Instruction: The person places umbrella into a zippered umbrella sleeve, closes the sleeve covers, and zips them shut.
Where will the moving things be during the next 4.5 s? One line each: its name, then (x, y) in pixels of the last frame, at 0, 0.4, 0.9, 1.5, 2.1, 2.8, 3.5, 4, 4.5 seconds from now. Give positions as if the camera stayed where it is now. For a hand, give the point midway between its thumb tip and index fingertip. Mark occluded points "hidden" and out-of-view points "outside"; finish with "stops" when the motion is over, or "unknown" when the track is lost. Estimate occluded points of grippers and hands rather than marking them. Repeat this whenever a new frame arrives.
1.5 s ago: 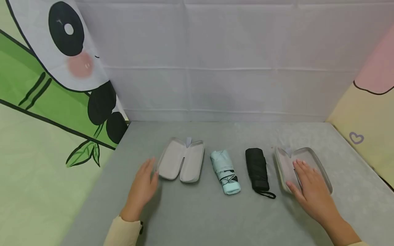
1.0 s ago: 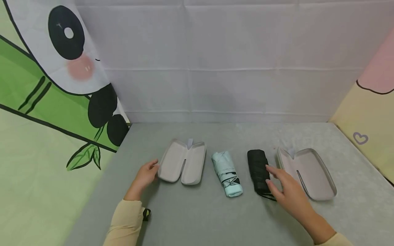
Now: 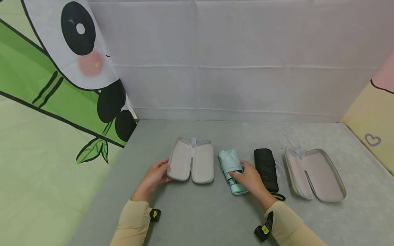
mint green zippered umbrella case: (191, 161) (193, 167) (199, 172) (200, 172) (200, 174) (197, 177) (199, 176) (202, 174) (205, 174)
light blue folded umbrella: (233, 172) (234, 172) (234, 172) (236, 169) (221, 166) (192, 177) (187, 178) (191, 178) (192, 179)
left hand: (165, 161) (165, 170) (170, 178) (171, 178) (173, 180) (171, 184) (172, 186) (177, 183) (178, 179)
right hand: (231, 166) (231, 167) (230, 168) (234, 164) (220, 160) (190, 172) (184, 176) (190, 174) (193, 178)

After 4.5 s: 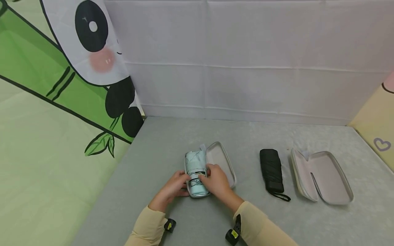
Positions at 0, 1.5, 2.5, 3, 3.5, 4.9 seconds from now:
mint green zippered umbrella case: (209, 169) (202, 171) (194, 172) (195, 172) (194, 173) (202, 168)
light blue folded umbrella: (197, 174) (195, 174) (188, 176) hidden hidden hidden
left hand: (183, 174) (179, 174) (181, 173) (182, 174) (185, 175) (190, 164)
right hand: (198, 173) (209, 166) (188, 174) (184, 178) (189, 179) (205, 155)

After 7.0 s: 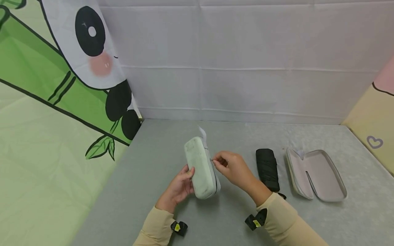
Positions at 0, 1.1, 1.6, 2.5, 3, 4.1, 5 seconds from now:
mint green zippered umbrella case: (202, 168) (198, 168) (197, 168) (194, 165) (192, 163) stops
left hand: (190, 165) (187, 166) (187, 165) (184, 162) stops
right hand: (207, 162) (206, 169) (206, 171) (206, 174) (207, 176) (208, 177) (206, 180)

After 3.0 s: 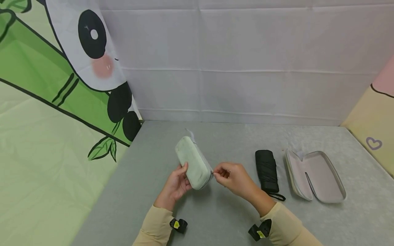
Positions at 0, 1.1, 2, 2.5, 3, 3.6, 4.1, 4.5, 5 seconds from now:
left hand: (183, 161) (184, 162) (186, 160) (187, 159) (187, 160) (175, 156) (176, 160) (179, 163) (180, 162)
right hand: (209, 175) (210, 176) (208, 178) (206, 182) (207, 182) (217, 174) (222, 168) stops

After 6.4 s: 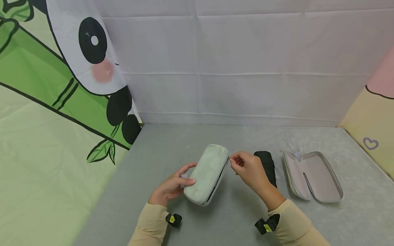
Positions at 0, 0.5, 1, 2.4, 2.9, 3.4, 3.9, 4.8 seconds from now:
mint green zippered umbrella case: (207, 175) (207, 173) (207, 171) (205, 166) (203, 164) (201, 161) (200, 162) (198, 164)
left hand: (192, 172) (194, 170) (194, 170) (192, 166) (190, 165) (188, 164) (187, 166) (185, 165)
right hand: (225, 161) (224, 163) (222, 166) (214, 172) (211, 175) (209, 177) (212, 177) (215, 175)

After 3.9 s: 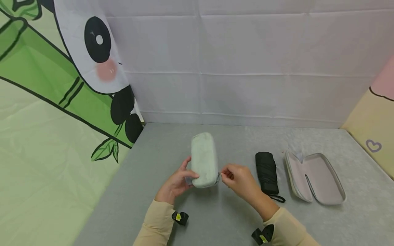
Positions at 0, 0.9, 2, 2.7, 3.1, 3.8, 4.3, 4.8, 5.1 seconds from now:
mint green zippered umbrella case: (204, 160) (202, 162) (202, 158) (202, 157) (201, 157) (200, 156) stops

